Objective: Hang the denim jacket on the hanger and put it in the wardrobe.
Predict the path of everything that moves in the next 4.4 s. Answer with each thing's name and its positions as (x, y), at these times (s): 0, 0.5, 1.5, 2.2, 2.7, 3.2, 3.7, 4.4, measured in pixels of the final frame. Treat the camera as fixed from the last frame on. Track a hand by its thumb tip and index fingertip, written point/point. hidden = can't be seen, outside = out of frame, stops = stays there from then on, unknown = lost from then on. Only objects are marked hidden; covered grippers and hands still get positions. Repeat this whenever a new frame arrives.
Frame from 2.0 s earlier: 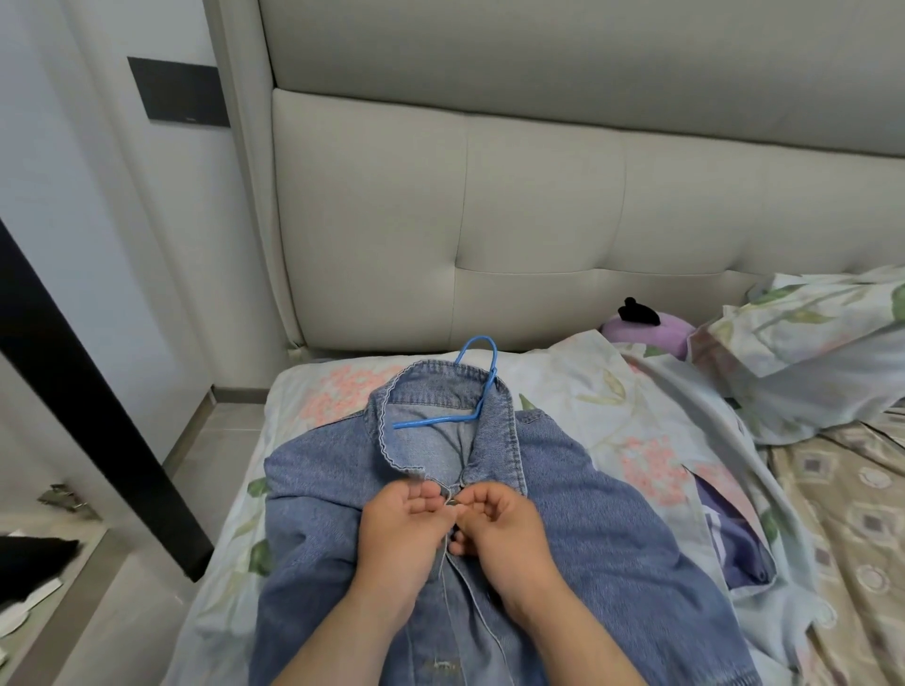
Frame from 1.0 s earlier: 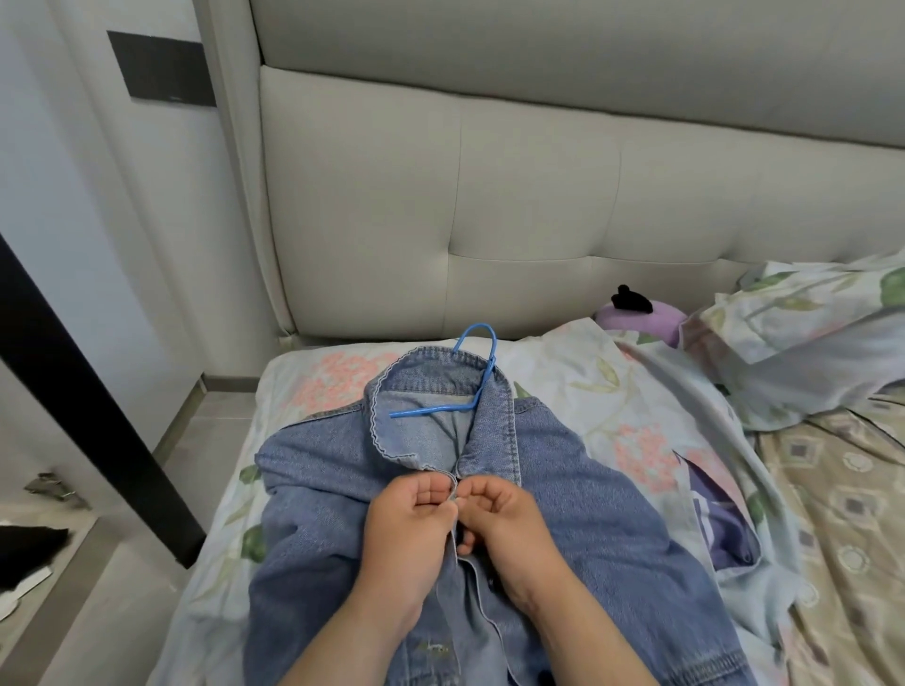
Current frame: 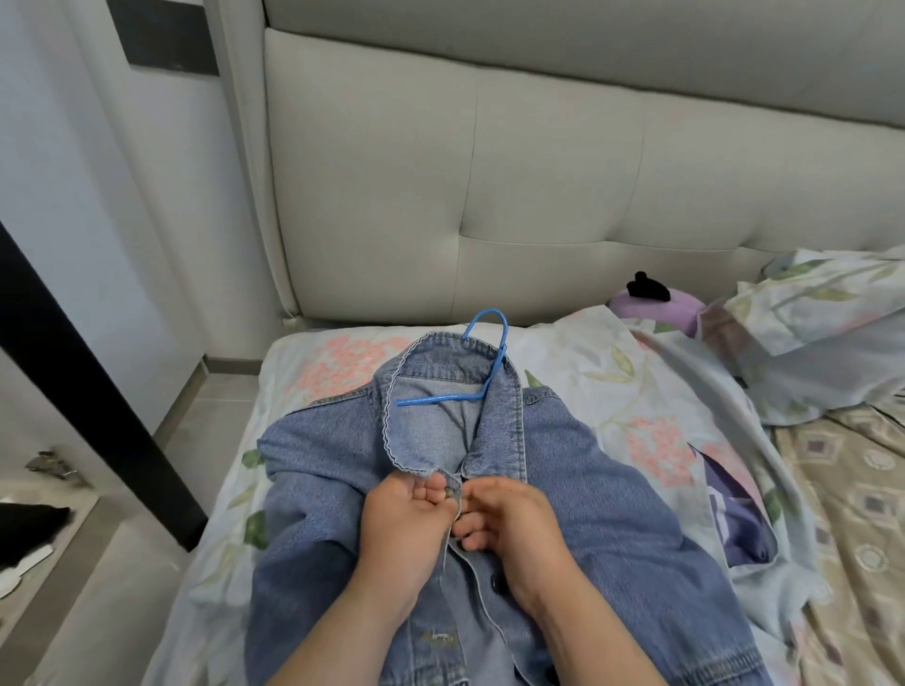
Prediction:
blue denim jacket: (484, 552) (482, 553) (478, 541) (474, 568) (471, 624) (467, 606) (469, 593) (465, 615)
left hand: (447, 502)/(445, 485) (440, 513)/(442, 490) (438, 490)/(436, 475) (464, 644)/(435, 611) outside (436, 607)/(418, 577) (429, 630)/(415, 636) (454, 640)/(472, 643)
right hand: (466, 491)/(459, 497) (455, 488)/(457, 509) (454, 491)/(464, 496) (497, 603)/(485, 595) (481, 654)/(484, 653) (479, 640)/(484, 643) (479, 634)/(480, 635) (476, 654)/(472, 653)

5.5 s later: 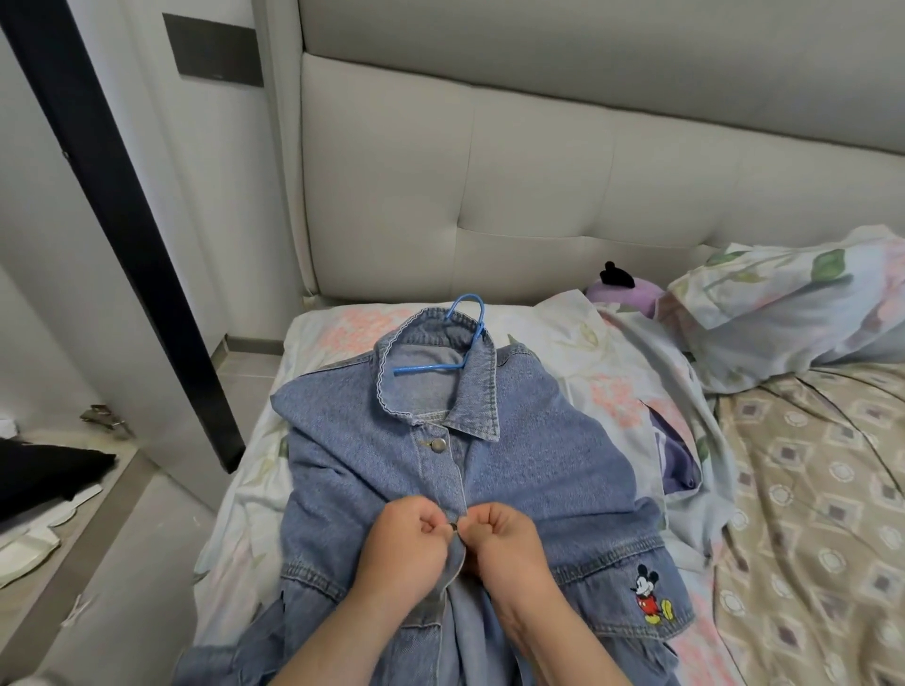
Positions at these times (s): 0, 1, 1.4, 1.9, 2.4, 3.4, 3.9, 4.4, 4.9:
blue denim jacket: (450, 512) (457, 530) (456, 545) (458, 592) (453, 591) (449, 589) (448, 581) (458, 583) (463, 631)
left hand: (440, 531)/(444, 538) (465, 605)/(429, 579) (429, 629)/(426, 633) (455, 658)/(455, 659) (441, 650)/outside (451, 655)/outside (450, 639)/(445, 642) outside outside
right hand: (458, 530)/(458, 533) (516, 596)/(506, 584) (503, 575)/(495, 577) (467, 658)/outside (475, 654)/(465, 663) (477, 638)/(478, 637) (469, 634)/(473, 635) outside outside

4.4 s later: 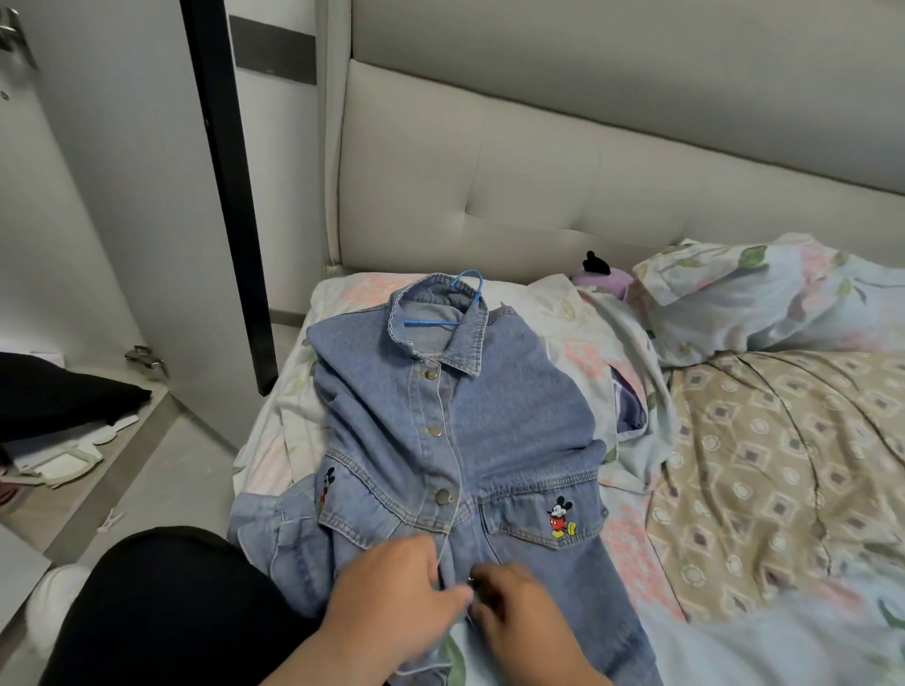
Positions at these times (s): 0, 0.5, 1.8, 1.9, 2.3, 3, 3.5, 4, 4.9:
blue denim jacket: (450, 467) (452, 484) (444, 485) (443, 486) (442, 483) (445, 484) (450, 492) (444, 491) (440, 490)
left hand: (466, 582)/(421, 575) (390, 592)/(383, 587) (435, 570)/(439, 582) (436, 574)/(436, 584) (430, 563)/(436, 573) (423, 620)/(418, 639) (490, 628)/(474, 578) (438, 610)/(473, 584) (447, 593)/(450, 602)
right hand: (474, 606)/(462, 586) (477, 591)/(479, 600) (450, 561)/(443, 577) (445, 549)/(463, 583) (449, 551)/(454, 566) (482, 665)/(466, 653) (485, 623)/(489, 637) (466, 592)/(467, 595) (458, 599)/(451, 603)

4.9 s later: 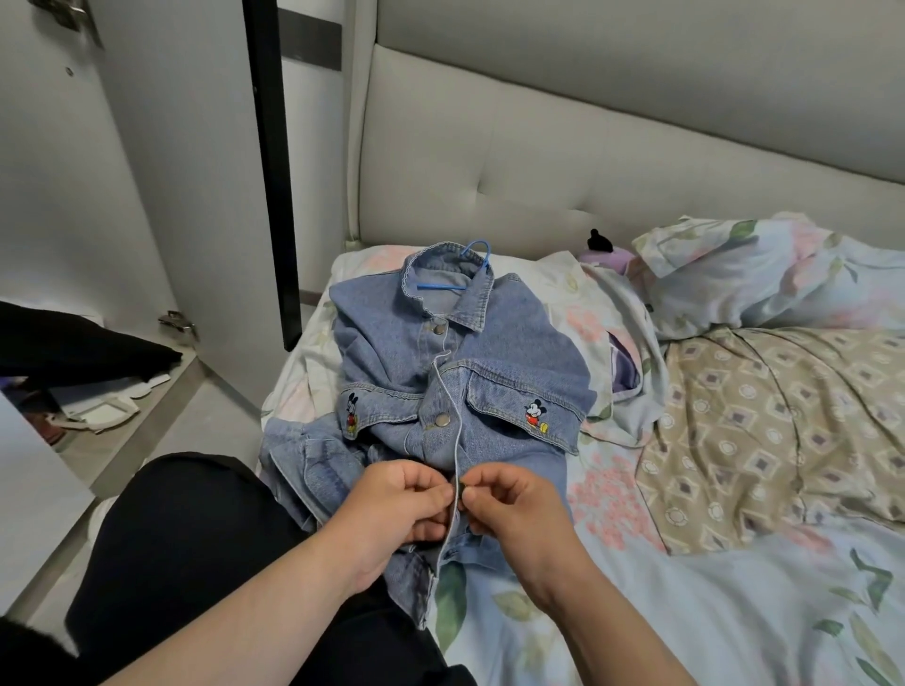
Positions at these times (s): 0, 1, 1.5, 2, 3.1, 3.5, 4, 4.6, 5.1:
blue denim jacket: (447, 406) (446, 403) (445, 406) (445, 403) (450, 350) (446, 338) (488, 246) (642, 39) (678, 24)
blue hanger: (468, 281) (468, 281) (468, 281) (468, 281) (472, 276) (472, 272) (570, 108) outside outside
left hand: (450, 493)/(452, 495) (451, 496)/(456, 500) (454, 498)/(454, 482) (459, 500)/(458, 487) (369, 298)/(354, 272) (371, 288)/(365, 298) (342, 94)/(385, 143) outside outside
right hand: (460, 496)/(454, 491) (459, 481)/(459, 495) (462, 491)/(464, 472) (460, 487)/(468, 486) (478, 271)/(489, 265) (464, 273)/(480, 281) (563, 88)/(577, 126) outside outside

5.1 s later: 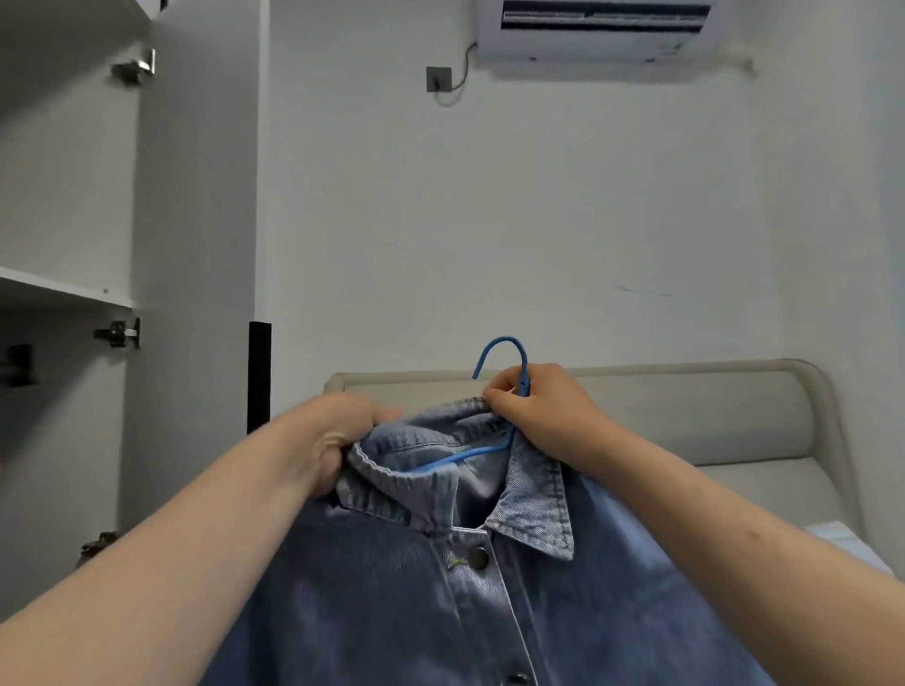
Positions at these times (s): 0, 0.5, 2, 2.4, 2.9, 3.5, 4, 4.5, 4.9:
blue denim jacket: (481, 573) (462, 590) (442, 614) (435, 619) (443, 612) (449, 606) (402, 590) (331, 551) (275, 533)
blue hanger: (511, 429) (502, 445) (476, 466) (467, 473) (462, 462) (429, 439) (376, 429) (311, 371) (292, 354)
left hand: (402, 427)/(398, 425) (358, 473)/(378, 470) (328, 571)/(362, 507) (336, 549)/(348, 543) (340, 528)/(335, 520) (398, 488)/(405, 470) (327, 454)/(316, 452) (256, 398)/(241, 411) (124, 412)/(194, 380)
right hand: (487, 393)/(487, 409) (482, 414)/(474, 422) (466, 413)/(459, 436) (451, 419)/(451, 445) (449, 433)/(445, 448) (404, 408)/(423, 441) (449, 455)/(428, 437) (358, 391)/(367, 403) (325, 368)/(337, 389)

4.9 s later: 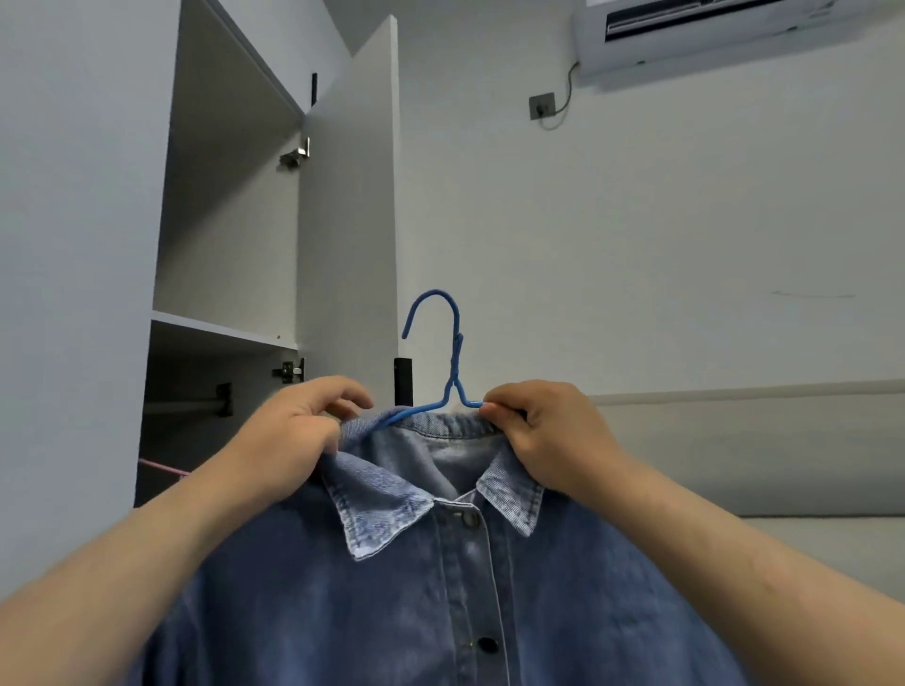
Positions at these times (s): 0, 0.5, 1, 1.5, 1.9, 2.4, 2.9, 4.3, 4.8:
blue denim jacket: (452, 566) (453, 583) (449, 595) (437, 606) (436, 600) (436, 609) (429, 612) (314, 612) (267, 577)
blue hanger: (452, 390) (448, 409) (444, 421) (439, 417) (439, 418) (431, 429) (425, 430) (312, 447) (282, 477)
left hand: (329, 446)/(377, 417) (356, 463)/(389, 461) (342, 461)/(387, 472) (342, 460)/(365, 460) (340, 451)/(342, 466) (322, 517)/(346, 516) (315, 479)/(334, 492) (233, 496)/(214, 501) (225, 523)/(208, 531)
right hand: (482, 402)/(493, 424) (478, 421)/(495, 449) (473, 434)/(470, 448) (468, 429)/(478, 457) (465, 432)/(465, 451) (457, 441)/(454, 455) (451, 444)/(447, 457) (377, 471)/(403, 489) (320, 489)/(355, 500)

